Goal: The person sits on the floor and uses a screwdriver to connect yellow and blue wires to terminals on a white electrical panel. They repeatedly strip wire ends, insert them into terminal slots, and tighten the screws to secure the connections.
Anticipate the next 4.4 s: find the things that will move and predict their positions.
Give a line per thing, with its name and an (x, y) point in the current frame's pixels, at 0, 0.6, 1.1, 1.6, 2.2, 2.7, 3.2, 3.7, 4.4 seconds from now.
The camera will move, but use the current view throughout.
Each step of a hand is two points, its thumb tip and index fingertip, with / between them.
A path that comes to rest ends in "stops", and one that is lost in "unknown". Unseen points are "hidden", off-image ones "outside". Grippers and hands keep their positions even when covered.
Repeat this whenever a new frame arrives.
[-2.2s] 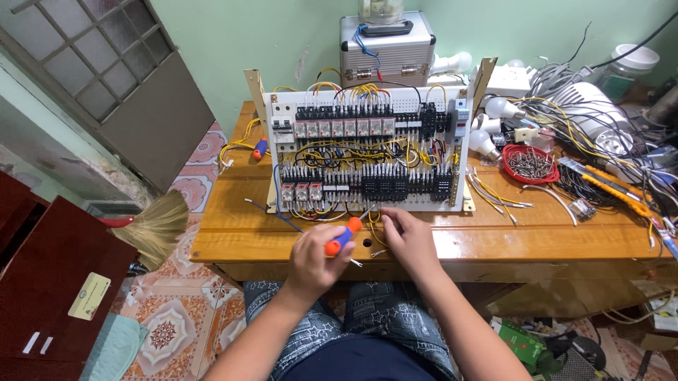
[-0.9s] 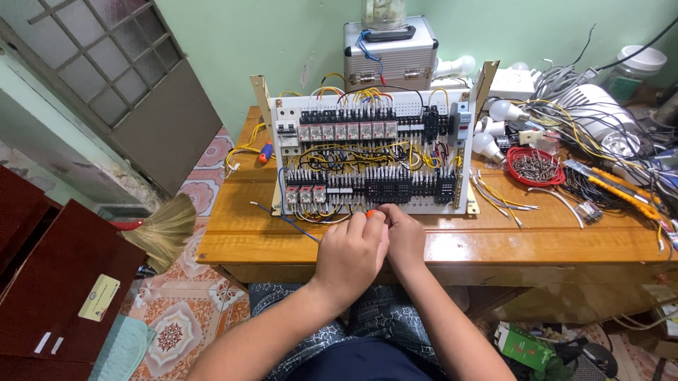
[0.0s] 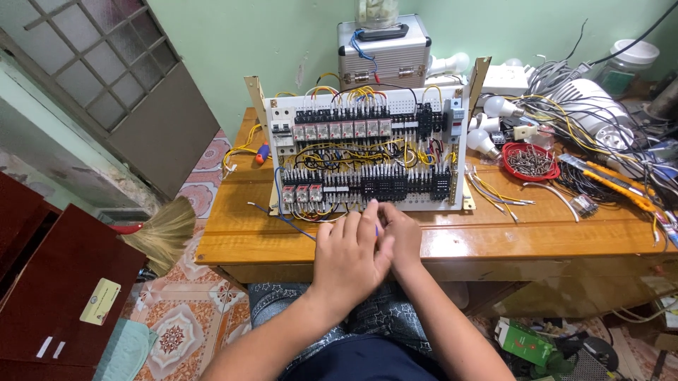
orange and blue screwdriver: (377, 228) (368, 222) (363, 226) (327, 239) (294, 234) (249, 280) (305, 325) (315, 322) (314, 269)
short yellow wire: hidden hidden (372, 227) (367, 235) (339, 315) (337, 310) (334, 305) (389, 301) (401, 283)
left hand: (387, 237)/(378, 203) (379, 227)/(369, 189) (367, 228)/(368, 206) (314, 250)/(308, 235) (261, 234)/(264, 224) (218, 267)/(224, 254) (326, 325)/(331, 313) (340, 312)/(361, 302) (351, 301)/(373, 299)
right hand: (376, 217)/(376, 213) (372, 224)/(375, 216) (371, 243)/(375, 239) (370, 242)/(378, 246) (375, 241)/(376, 240) (335, 331)/(339, 324) (337, 304)/(329, 301) (420, 301)/(414, 290) (424, 268)/(422, 263)

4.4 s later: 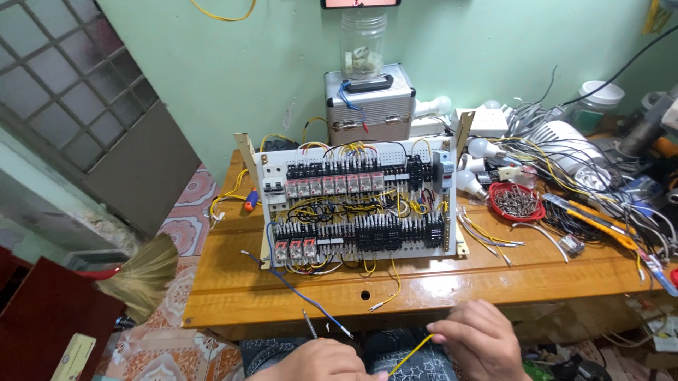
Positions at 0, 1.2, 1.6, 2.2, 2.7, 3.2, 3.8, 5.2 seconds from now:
orange and blue screwdriver: (318, 341) (258, 357) (319, 342) (378, 274) (393, 276) (398, 274) (406, 275) (404, 277)
short yellow wire: (411, 353) (491, 240) stops
short yellow wire: (396, 289) (396, 289) (396, 289) (399, 309) (398, 309) hidden hidden hidden
left hand: (359, 376)/(382, 372) (283, 335)/(280, 325) (331, 352)/(329, 324) (392, 281)/(379, 271) (403, 292)/(395, 282) (405, 290)/(417, 275) (402, 297)/(419, 277) (414, 288)/(411, 281)
right hand: (435, 340)/(432, 334) (507, 239)/(502, 250) (466, 248)/(477, 242) (391, 261)/(396, 265) (392, 262)/(397, 267) (394, 264)/(398, 264) (395, 262)/(398, 265) (389, 261)/(397, 271)

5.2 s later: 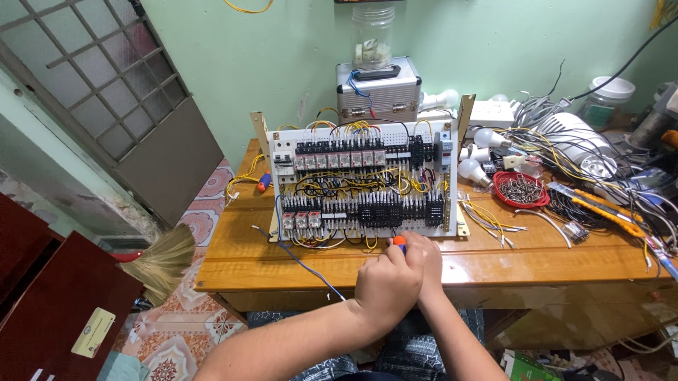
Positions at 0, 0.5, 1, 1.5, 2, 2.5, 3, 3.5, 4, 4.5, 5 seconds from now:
orange and blue screwdriver: (399, 244) (401, 247) (401, 240) (394, 242) (354, 284) (326, 292) (337, 306) (330, 302) (320, 285) (359, 239) (378, 237)
short yellow wire: hidden hidden hidden hidden (378, 266) (357, 287) (355, 312) (406, 293) (491, 221) (491, 228) (491, 228)
left hand: (409, 254)/(407, 248) (410, 262)/(417, 236) (412, 252)/(416, 219) (412, 253)/(408, 219) (377, 280)/(378, 264) (345, 275)/(350, 283) (355, 285)/(361, 296) (342, 276)/(338, 263) (315, 280)/(309, 243) (368, 245)/(357, 236) (377, 254)/(384, 241)
right hand: (390, 239)/(398, 250) (389, 241)/(404, 256) (403, 235)/(406, 251) (399, 241)/(399, 259) (385, 281)/(381, 284) (375, 312)/(366, 303) (356, 346)/(346, 346) (414, 304)/(402, 311) (495, 228)/(502, 220) (383, 236)/(386, 234) (386, 241)/(383, 237)

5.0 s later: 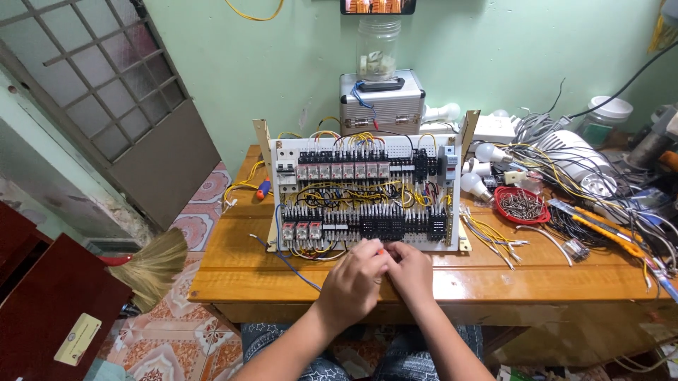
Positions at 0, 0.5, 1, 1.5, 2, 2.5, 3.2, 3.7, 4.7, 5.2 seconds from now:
orange and blue screwdriver: (379, 253) (381, 256) (384, 256) (385, 249) (388, 252) (386, 253) (382, 255) (386, 258) (365, 257) (379, 258)
left hand: (378, 270)/(385, 258) (393, 271)/(397, 255) (399, 276)/(402, 251) (392, 266)/(391, 264) (400, 274)/(410, 239) (399, 274)/(400, 233) (396, 277)/(401, 235) (399, 282)/(406, 244) (371, 261)/(366, 254) (387, 268)/(381, 260)
right hand: (385, 255)/(382, 251) (386, 253)/(380, 254) (383, 257)/(383, 257) (390, 254)/(387, 261) (388, 252)/(385, 258) (392, 244)/(388, 267) (388, 256)/(389, 272) (389, 255)/(390, 268) (377, 255)/(381, 259) (378, 259)/(381, 259)

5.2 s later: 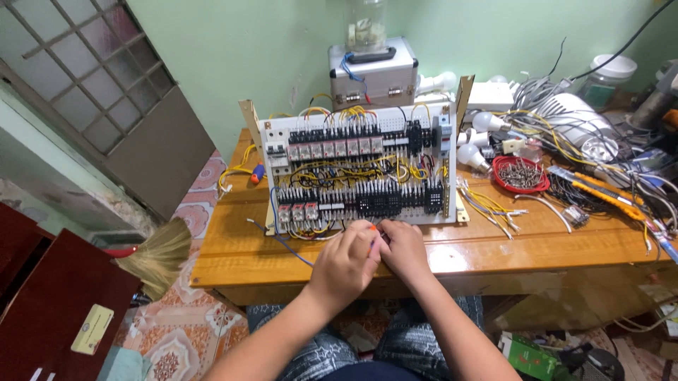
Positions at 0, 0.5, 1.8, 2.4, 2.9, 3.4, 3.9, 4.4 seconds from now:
left hand: (381, 244)/(375, 236) (391, 236)/(383, 236) (387, 251)/(380, 238) (372, 243)/(371, 238) (384, 251)/(384, 231) (380, 251)/(381, 230) (402, 251)/(389, 223) (390, 250)/(396, 211)
right hand: (375, 236)/(378, 237) (377, 236)/(379, 241) (373, 238)/(378, 244) (373, 237)/(377, 245) (373, 240)/(382, 246) (377, 238)/(379, 246) (387, 235)/(390, 245) (381, 234)/(381, 240)

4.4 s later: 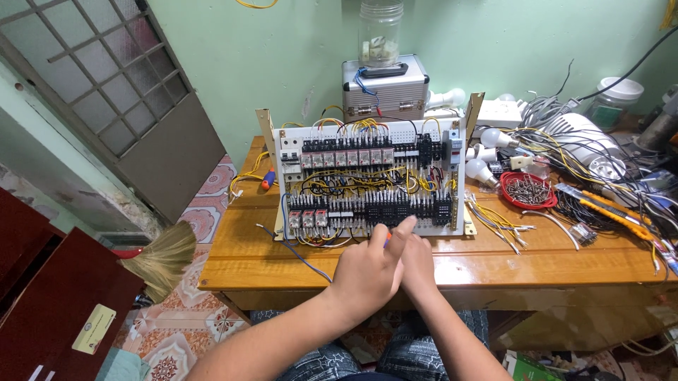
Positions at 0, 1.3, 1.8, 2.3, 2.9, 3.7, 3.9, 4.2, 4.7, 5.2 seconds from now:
orange and blue screwdriver: (388, 242) (331, 255) (356, 250) (384, 246) (384, 251) (377, 252) (371, 250) (363, 245) (359, 244) (362, 249)
left hand: (402, 259)/(410, 219) (336, 265)/(320, 258) (367, 257)/(351, 250) (388, 264)/(386, 243) (398, 247)/(385, 213) (391, 254)/(378, 227) (377, 257)/(376, 227) (368, 251)/(365, 236) (364, 251)/(362, 238) (367, 257)/(364, 242)
right hand: (391, 243)/(390, 249) (371, 258)/(374, 256) (368, 240)/(374, 245) (379, 244)/(373, 259) (374, 241)/(373, 259) (373, 246)/(371, 255) (374, 251)/(372, 257) (366, 252)/(377, 265) stops

